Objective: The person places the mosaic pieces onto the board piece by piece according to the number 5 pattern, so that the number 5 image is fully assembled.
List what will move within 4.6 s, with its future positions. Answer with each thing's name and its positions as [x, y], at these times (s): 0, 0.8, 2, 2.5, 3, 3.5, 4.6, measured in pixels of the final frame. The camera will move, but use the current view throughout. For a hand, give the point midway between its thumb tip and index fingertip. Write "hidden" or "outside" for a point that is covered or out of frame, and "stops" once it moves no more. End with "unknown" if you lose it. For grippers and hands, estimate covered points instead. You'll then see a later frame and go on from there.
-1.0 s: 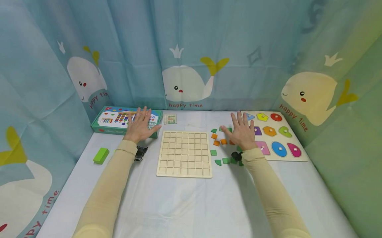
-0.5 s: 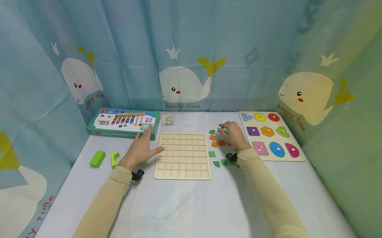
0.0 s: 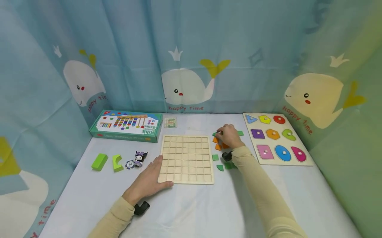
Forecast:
green quarter-circle tile: [215, 134] [212, 132] [179, 144] stops
green square tile: [223, 132] [223, 132] [223, 132] [223, 132] [223, 132] [222, 132] [188, 141]
right hand: [224, 134] [221, 132] [187, 144] [202, 135] [232, 132] [230, 132] [196, 142]

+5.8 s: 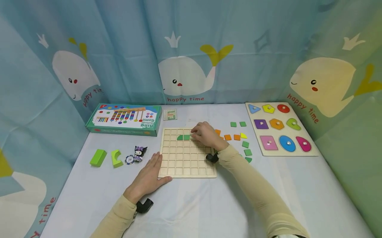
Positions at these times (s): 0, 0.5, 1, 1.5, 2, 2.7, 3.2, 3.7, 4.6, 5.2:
green square tile: [233, 124] [233, 124] [234, 124] [227, 120] [200, 131] [193, 137] stops
green square tile: [243, 124] [243, 124] [243, 124] [243, 124] [243, 124] [243, 124] [243, 124] [243, 124] [242, 124] [224, 120]
right hand: [199, 134] [235, 124] [242, 125] [236, 122] [209, 131] [202, 138] [203, 135] [236, 126] [250, 126] [232, 121]

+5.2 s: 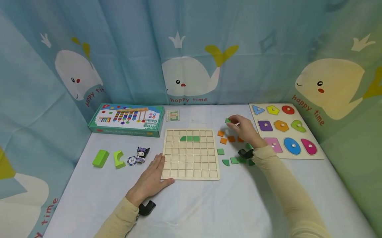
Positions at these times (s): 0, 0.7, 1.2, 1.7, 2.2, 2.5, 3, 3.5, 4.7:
green square tile: [228, 121] [203, 138] stops
orange square tile: [221, 134] [221, 134] [221, 134] [221, 134] [221, 134] [220, 133] [217, 129] [194, 137] [182, 144]
right hand: [235, 122] [209, 138] [210, 141] [211, 138] [231, 131] [228, 134] [224, 131] [200, 138] [189, 147]

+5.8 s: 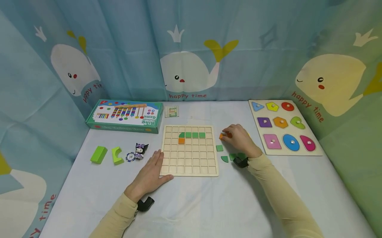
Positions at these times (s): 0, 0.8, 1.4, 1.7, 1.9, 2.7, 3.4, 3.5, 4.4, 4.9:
orange square tile: [222, 137] [216, 133] [194, 141] [185, 146] [183, 147] stops
orange square tile: [230, 136] [230, 136] [230, 136] [230, 136] [230, 136] [230, 136] hidden hidden [229, 134] [209, 137]
right hand: [230, 135] [225, 134] [202, 142] [193, 147] [190, 148] [189, 150] [226, 131] [232, 130] [238, 136] [218, 138]

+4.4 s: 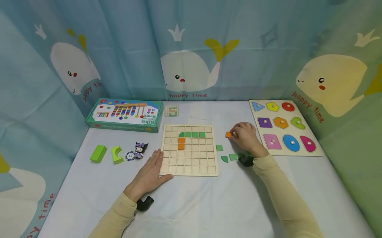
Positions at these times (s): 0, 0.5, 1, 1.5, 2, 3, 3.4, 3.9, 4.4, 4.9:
orange square tile: [229, 134] [209, 137] [190, 146] stops
orange square tile: [240, 135] [240, 135] [240, 135] [240, 135] [240, 135] [240, 136] [240, 135] [232, 133] [213, 138] [196, 146]
right hand: [238, 136] [218, 138] [199, 147] [196, 148] [196, 150] [248, 136] [248, 137] [239, 134] [219, 139] [204, 149]

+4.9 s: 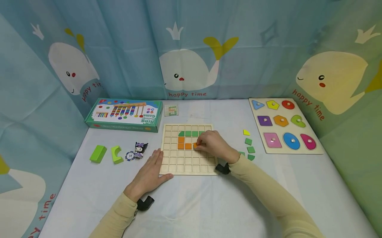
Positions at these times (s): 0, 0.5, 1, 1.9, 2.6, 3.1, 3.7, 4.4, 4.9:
yellow quarter-circle tile: [246, 132] [246, 132] [246, 132] hidden [243, 128] [215, 136] [202, 145] stops
right hand: [204, 148] [202, 149] [203, 149] [249, 128] [250, 130] [221, 137] [208, 147] [209, 148] [235, 139]

